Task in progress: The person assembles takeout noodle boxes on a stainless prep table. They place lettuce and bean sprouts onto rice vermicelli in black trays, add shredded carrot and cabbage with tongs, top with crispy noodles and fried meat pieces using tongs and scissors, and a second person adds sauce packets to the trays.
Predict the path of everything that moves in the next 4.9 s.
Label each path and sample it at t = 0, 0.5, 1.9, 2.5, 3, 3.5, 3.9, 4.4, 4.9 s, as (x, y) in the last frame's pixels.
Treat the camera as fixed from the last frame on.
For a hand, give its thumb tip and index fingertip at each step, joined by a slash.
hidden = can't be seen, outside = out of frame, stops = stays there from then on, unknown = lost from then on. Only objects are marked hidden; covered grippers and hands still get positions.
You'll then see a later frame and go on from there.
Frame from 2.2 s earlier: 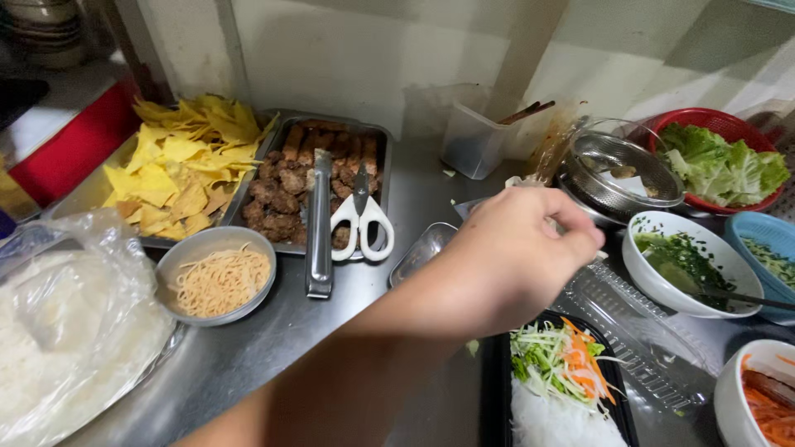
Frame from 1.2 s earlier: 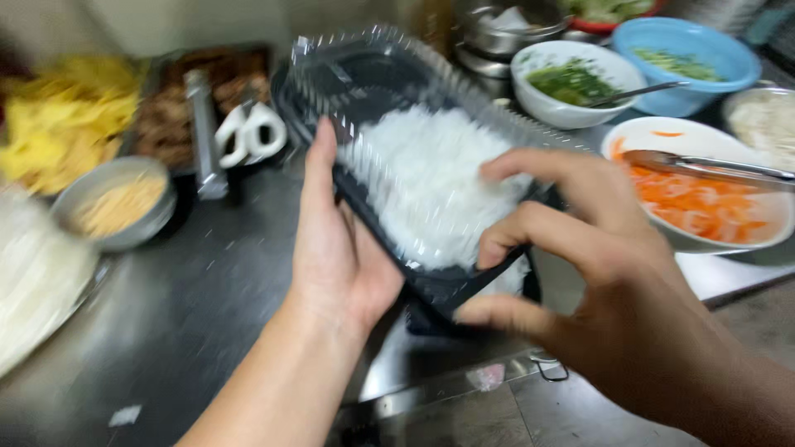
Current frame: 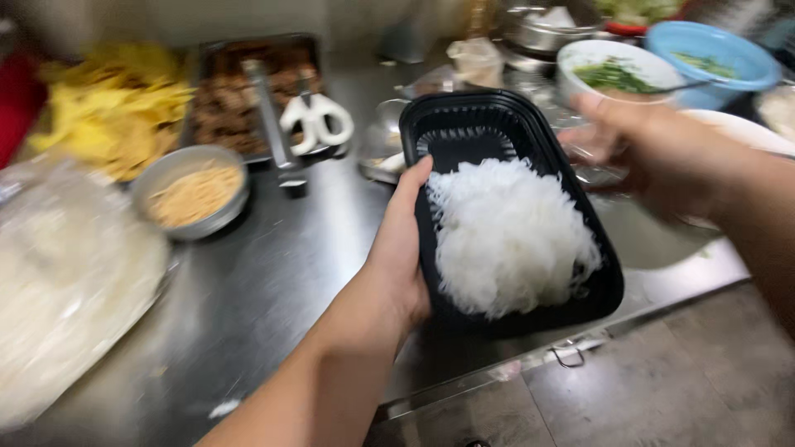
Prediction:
black tray of rice noodles: (509, 214) (766, 181) outside outside outside (439, 213) (356, 291) (396, 278) (396, 278)
clear plastic lid: (596, 143) (533, 126) stops
handful of bean sprouts: hidden hidden outside outside outside (424, 129) (357, 224) (399, 214) (399, 214)
left hand: (429, 159)/(489, 170) (708, 102)/(763, 132) (760, 112)/outside outside (761, 95)/outside (368, 151)/(396, 186) (296, 246)/(333, 284) (446, 93)/(422, 106) (668, 49)/(652, 71)
right hand: (575, 88)/(593, 141) outside outside outside outside outside (551, 79)/(537, 90) (616, 57)/(613, 65) (635, 56)/(629, 50)

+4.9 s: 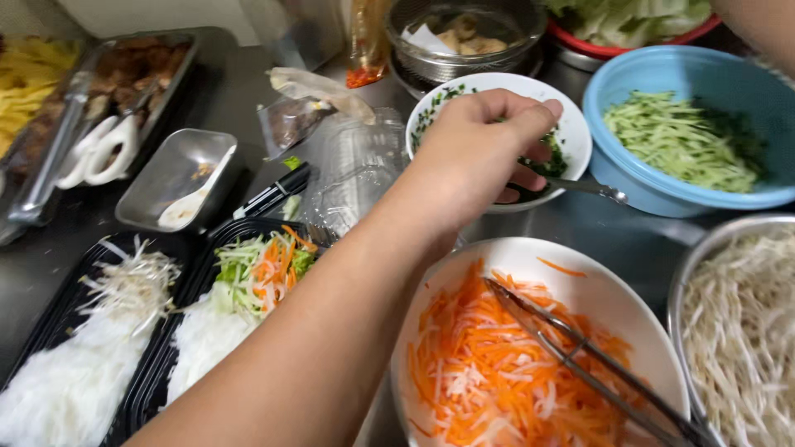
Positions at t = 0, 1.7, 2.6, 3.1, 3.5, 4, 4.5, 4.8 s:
green lettuce leaves: hidden (531, 17) (256, 133) (102, 153) (49, 228) (82, 241) (151, 215) (183, 234)
white-handled scissors: (106, 143) (106, 143) (106, 143) (106, 143) (106, 143) (115, 134) (249, 256) (172, 378)
left hand: (560, 103)/(556, 129) (563, 9)/(567, 42) (273, 214)/(332, 193) (88, 183)/(121, 177) (23, 229)/(63, 235) (49, 243)/(94, 241) (130, 222)/(151, 220) (170, 240)/(186, 239)
right hand: (592, 88)/(589, 75) outside (233, 177)/(241, 82) (344, 125)/(369, 139) (379, 224)/(405, 227) (73, 157)/(114, 145) (146, 204)/(200, 202) (93, 391)/(142, 350)

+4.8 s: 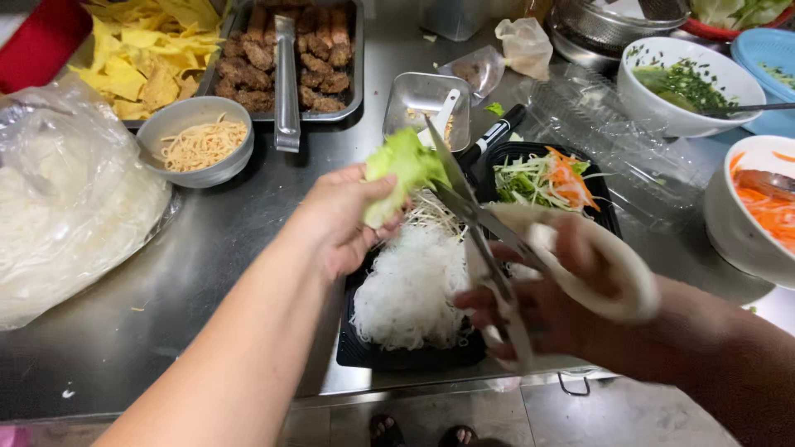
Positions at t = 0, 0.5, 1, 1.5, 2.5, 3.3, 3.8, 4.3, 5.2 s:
black tray of rice noodles: (410, 273) (410, 273) (410, 273) (410, 273) (410, 273) (410, 273) (410, 273) (410, 273) (401, 255)
green lettuce leaves: (400, 171) (389, 182) (397, 188) (400, 187) (406, 185) (410, 183) (417, 187) stops
white-handled scissors: (522, 255) (523, 254) (486, 263) (501, 262) (498, 262) (522, 287) (500, 276) (575, 281) (750, 266)
left hand: (391, 176)/(397, 178) (378, 183)/(382, 186) (388, 178)/(394, 189) (393, 183)/(398, 196) (386, 181)/(381, 174) (382, 184)/(380, 175) (385, 180)/(378, 180) (374, 194)/(374, 182) (342, 237)/(352, 233)
right hand: (566, 227)/(483, 238) (540, 231)/(486, 281) (493, 229)/(476, 276) (493, 240)/(480, 276) (482, 225)/(468, 270) (499, 240)/(480, 303) (494, 244)/(477, 297) (564, 190)/(511, 272) (707, 281)/(680, 287)

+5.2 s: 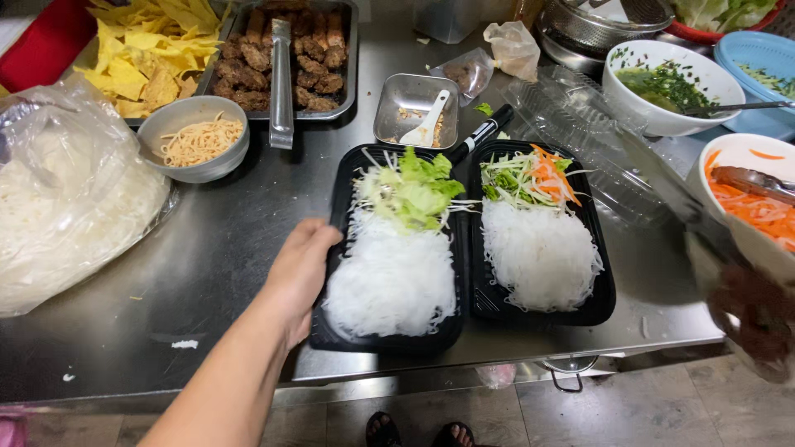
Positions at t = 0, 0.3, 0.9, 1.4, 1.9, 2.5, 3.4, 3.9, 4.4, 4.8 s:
black tray of rice noodles: (394, 248) (385, 221) (692, 127) outside (757, 94) (776, 96) outside (789, 78) outside outside
green lettuce leaves: (412, 189) (383, 144) (664, 42) (776, 22) (703, 47) (728, 48) (775, 22) (745, 26) (765, 29) hidden
white-handled scissors: (720, 255) (667, 310) (618, 303) stops
metal tongs: (758, 184) (758, 184) outside outside outside outside outside outside outside outside
clump of shredded cucumber: hidden hidden hidden hidden hidden (786, 46) (768, 28) (735, 35) (757, 38) (766, 37)
clump of shredded cucumber: hidden hidden hidden hidden hidden hidden hidden (767, 90) outside (785, 18)
left hand: (338, 232)/(348, 229) (326, 207)/(361, 212) (571, 98)/(633, 109) (697, 75)/(735, 78) (653, 71)/(687, 80) (682, 66)/(717, 81) (714, 46)/(753, 59) (689, 51)/(724, 62) (711, 51)/(749, 68) (720, 47)/(761, 64)
right hand: (688, 272)/(665, 280) (670, 313)/(682, 292) (792, 259)/(778, 212) outside (778, 91)/outside outside outside outside outside outside

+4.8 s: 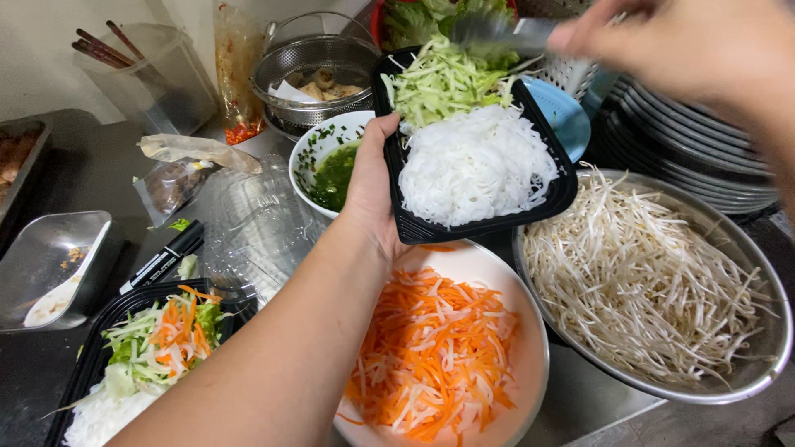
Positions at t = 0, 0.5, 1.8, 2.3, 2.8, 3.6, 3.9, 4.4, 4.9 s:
black tray of rice noodles: (470, 147) (467, 145) (438, 146) (315, 222) (340, 295) (398, 303) (389, 303) (360, 303) (373, 312)
metal tongs: (534, 35) (494, 86) (529, 87) (559, 251) (552, 293) (464, 251) (543, 233) (567, 265) (421, 278)
clump of shredded cucumber: (441, 93) (425, 72) (394, 96) (249, 166) (261, 246) (331, 256) (323, 258) (291, 264) (302, 270)
clump of shredded cucumber: (447, 72) (438, 61) (402, 81) (262, 148) (274, 228) (343, 243) (338, 245) (306, 250) (316, 256)
clump of shredded carrot and radish: hidden hidden hidden hidden (522, 279) (365, 244) (360, 255) (315, 257) (335, 269)
pinch of shredded carrot and radish: hidden hidden hidden hidden hidden hidden hidden (500, 230) (326, 250)
left hand: (397, 112)/(455, 117) (387, 105)/(450, 113) (356, 118)/(414, 114) (200, 199)/(279, 190) (196, 277)/(287, 271) (271, 281)/(363, 285) (266, 283)/(353, 285) (238, 285)/(324, 287) (245, 294)/(334, 299)
right hand: (560, 46)/(578, 55) (526, 92)/(536, 92) (562, 104)/(597, 77) (608, 251)/(651, 261) (557, 305)/(596, 321) (448, 322)/(530, 299) (525, 305)/(588, 314) (599, 289)/(619, 304) (421, 346)/(505, 320)

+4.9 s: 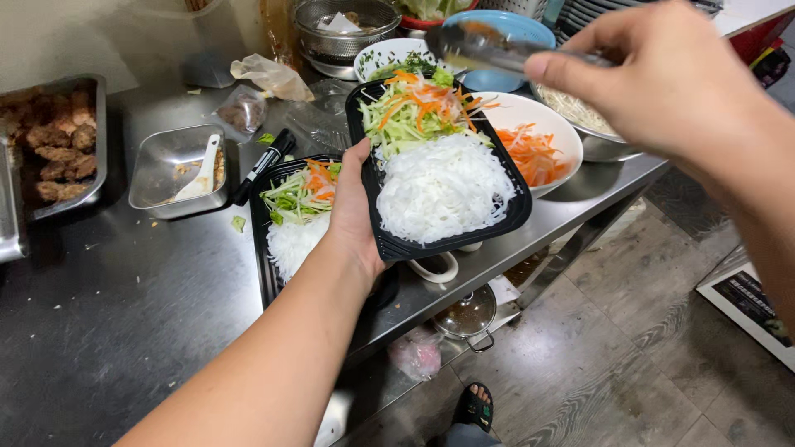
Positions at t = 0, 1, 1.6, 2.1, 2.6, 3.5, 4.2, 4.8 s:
black tray of rice noodles: (436, 168) (211, 284) (207, 305) (196, 312) (196, 312) (196, 312) (202, 293) (170, 319)
black tray of noodles and vegetables: (304, 242) (304, 242) (304, 242) (304, 242) (304, 242) (304, 242) (318, 227) (307, 236)
clear plastic lid: (317, 118) (317, 118) (317, 118) (317, 118) (334, 117) (302, 104) stops
clear plastic lid: hidden (379, 144) (379, 144) (379, 144) (381, 152) (316, 121) stops
white-handled scissors: (441, 261) (441, 261) (441, 261) (441, 261) (441, 261) (441, 261) (441, 261) (399, 203)
metal tongs: (515, 53) (367, 132) (465, 37) hidden hidden hidden hidden (513, 131)
flat steel tongs: (9, 205) (9, 205) (9, 205) (9, 205) (9, 205) (9, 205) (9, 205) outside
clump of shredded cucumber: (397, 122) (165, 247) (170, 264) (156, 264) (156, 264) hidden (155, 262) (146, 282)
clump of shredded cucumber: (405, 112) (168, 232) (171, 251) (158, 253) (158, 253) hidden (156, 249) (144, 268)
clump of shredded carrot and radish: (435, 99) (181, 220) (190, 226) (185, 216) (185, 216) hidden (172, 233) (173, 245)
pinch of shredded carrot and radish: (420, 96) (174, 218) (180, 232) (171, 226) (171, 226) hidden (161, 233) (150, 248)
left hand: (365, 139)/(421, 142) (122, 271)/(188, 272) (102, 265)/(90, 287) (110, 276)/(64, 277) (328, 141)/(312, 101) (186, 156)/(162, 134) (130, 303)/(148, 293) (38, 172)/outside
right hand: (527, 81)/(559, 74) (402, 125)/(416, 106) (454, 76)/(485, 87) (384, 142)/(371, 89) (422, 189)/(360, 104) (345, 150)/(343, 132) (375, 182)/(371, 184) (456, 209)/(457, 181)

